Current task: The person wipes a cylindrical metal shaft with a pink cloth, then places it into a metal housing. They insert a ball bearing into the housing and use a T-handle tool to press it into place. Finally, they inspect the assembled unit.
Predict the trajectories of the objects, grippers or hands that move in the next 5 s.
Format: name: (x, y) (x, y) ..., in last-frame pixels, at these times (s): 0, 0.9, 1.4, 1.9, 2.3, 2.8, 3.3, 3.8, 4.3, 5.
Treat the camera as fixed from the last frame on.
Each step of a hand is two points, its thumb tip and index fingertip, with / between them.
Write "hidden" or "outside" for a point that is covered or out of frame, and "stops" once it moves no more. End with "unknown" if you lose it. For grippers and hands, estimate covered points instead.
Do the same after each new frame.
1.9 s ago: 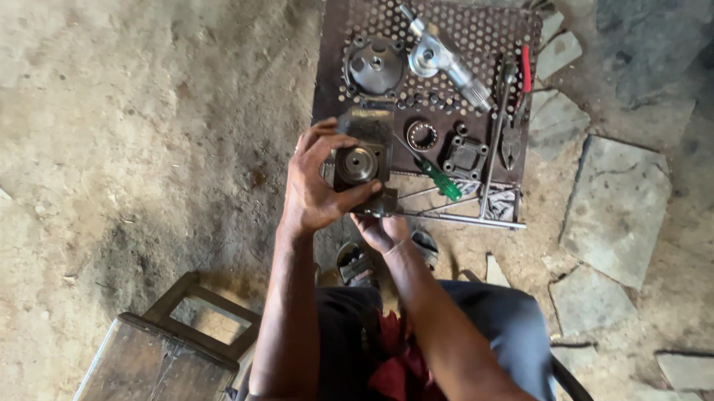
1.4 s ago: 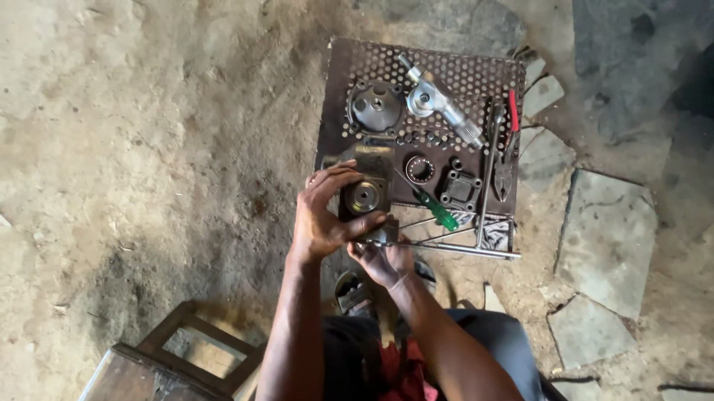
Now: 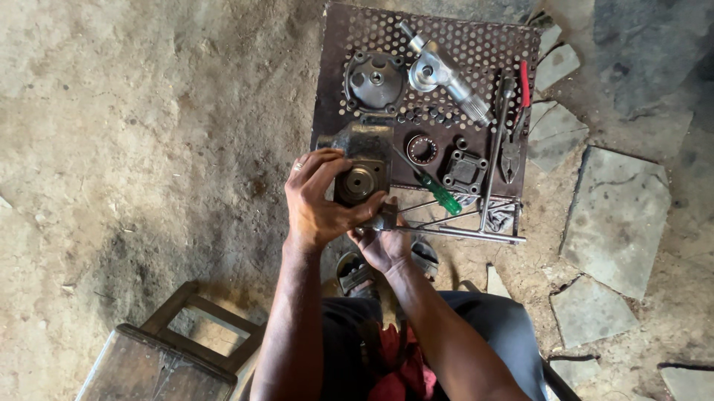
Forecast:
left hand: (379, 194)/(348, 164) (360, 189)/(358, 170) (349, 185)/(353, 169) (351, 181)/(350, 167) (354, 182)/(352, 167) (355, 185)/(351, 170) (355, 179)/(349, 164) stops
right hand: (396, 201)/(366, 201) (381, 201)/(371, 194) (373, 200)/(362, 195) (379, 203)/(367, 200) (370, 206)/(353, 205) (373, 207)/(360, 202) (382, 202)/(365, 199) (378, 200)/(357, 199) (371, 200)/(355, 203) (367, 197)/(353, 200)

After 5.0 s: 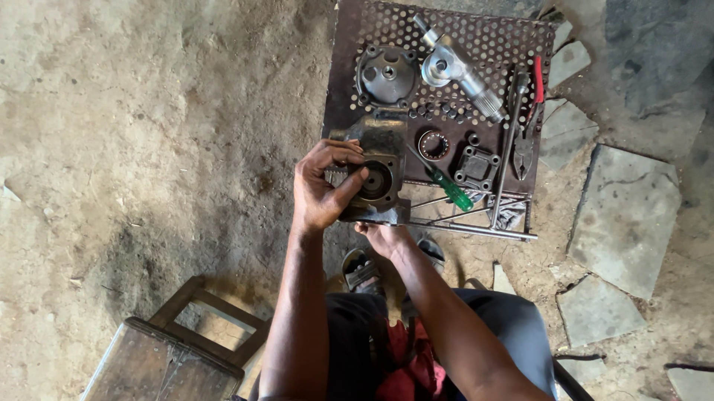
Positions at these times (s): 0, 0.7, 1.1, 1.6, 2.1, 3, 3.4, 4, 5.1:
left hand: (365, 172)/(359, 160) (365, 172)/(359, 160) (364, 171)/(359, 159) (364, 171)/(360, 160) (364, 172)/(360, 161) (358, 181)/(367, 166) (358, 183)/(368, 170) (359, 183)/(368, 170) (336, 163)/(332, 148)
right hand: (375, 193)/(360, 196) (374, 193)/(361, 200) (381, 197)/(366, 193) (387, 196)/(368, 193) (379, 194)/(364, 197) (388, 196)/(370, 193) (375, 191)/(363, 192) (377, 198)/(363, 199) (435, 151)/(445, 150)

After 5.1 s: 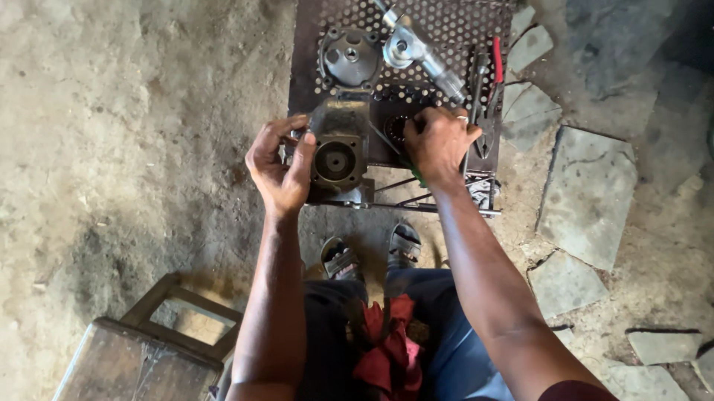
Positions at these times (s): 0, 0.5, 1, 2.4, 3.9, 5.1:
dark cast metal housing: (339, 145) (338, 125) stops
caged ball bearing ring: (403, 128) (403, 112) (388, 132) (406, 139) (372, 147) (385, 151)
left hand: (307, 138)/(301, 122) (371, 155)/(355, 125) (368, 145)/(364, 120) (400, 167)/(387, 144) (375, 175)/(370, 121) (367, 146)/(377, 115)
right hand: (409, 125)/(418, 123) (415, 116)/(412, 102) (403, 145)/(400, 121) (411, 143)/(414, 120) (392, 198)/(377, 162) (393, 159)/(396, 142)

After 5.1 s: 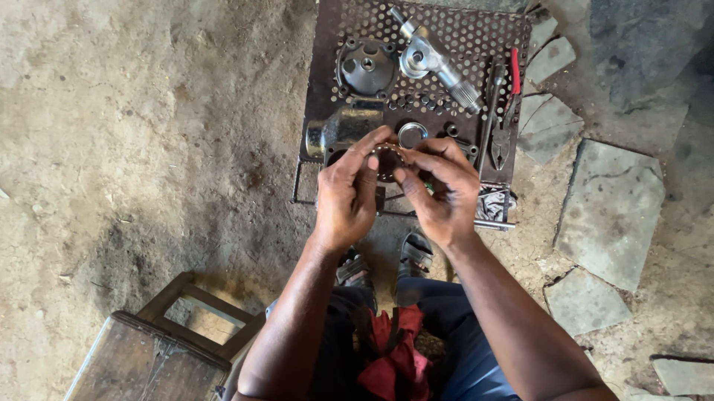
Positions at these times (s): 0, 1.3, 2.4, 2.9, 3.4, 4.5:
caged ball bearing ring: (387, 163) (394, 162) (402, 156) (402, 170) (385, 167) (388, 171)
left hand: (374, 158)/(384, 128) (384, 163)/(376, 138) (402, 185)/(395, 168) (401, 187)/(400, 188) (371, 170)/(380, 187) (373, 166)/(379, 186)
right hand: (399, 172)/(403, 155) (409, 160)/(410, 147) (414, 160)/(414, 143) (405, 167)/(403, 157) (423, 162)/(398, 163) (397, 175)/(398, 151)

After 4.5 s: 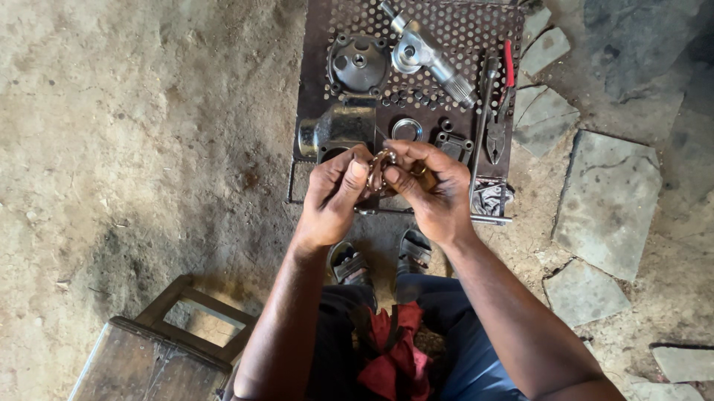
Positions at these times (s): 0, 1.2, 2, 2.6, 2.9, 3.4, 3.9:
caged ball bearing ring: (382, 169) (388, 170) (386, 161) (387, 169) (399, 159) (371, 169) (395, 169)
left hand: (366, 165)/(373, 184) (376, 173)/(380, 178) (389, 187)/(391, 175) (354, 155)/(377, 171) (396, 190)/(393, 173) (345, 157)/(366, 175) (377, 175)/(389, 175)
right hand: (391, 173)/(391, 149) (393, 170)/(393, 149) (420, 156)/(402, 182) (398, 166)/(397, 150) (414, 157)/(412, 164) (410, 164)/(403, 157) (407, 160)/(410, 167)

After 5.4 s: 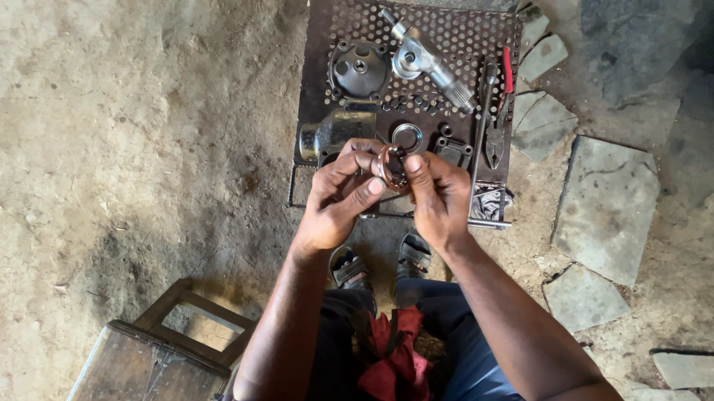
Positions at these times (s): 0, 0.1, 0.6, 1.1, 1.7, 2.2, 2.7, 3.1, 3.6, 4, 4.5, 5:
caged ball bearing ring: (393, 167) (390, 166) (372, 169) (380, 180) (382, 159) (381, 160) (377, 160) (382, 158) (392, 162) (389, 159) (398, 166) (388, 154)
left hand: (381, 184)/(386, 176) (377, 181)/(383, 174) (347, 157)/(379, 151) (351, 152)/(377, 165) (372, 160)/(368, 142) (361, 151)/(355, 162) (374, 157)/(368, 143) (373, 155)/(359, 164) (374, 157)/(362, 172) (390, 176)/(386, 152) (392, 182)/(391, 158) (376, 168)/(367, 136)
right hand: (414, 162)/(400, 181) (409, 168)/(392, 176) (401, 166)/(401, 171) (393, 168)/(391, 164) (397, 169)/(404, 155) (394, 180)/(396, 149) (393, 174)/(392, 154) (397, 168)/(398, 145) (400, 160)/(403, 143) (402, 155)/(393, 145) (404, 158)/(407, 148) (405, 164)/(409, 146)

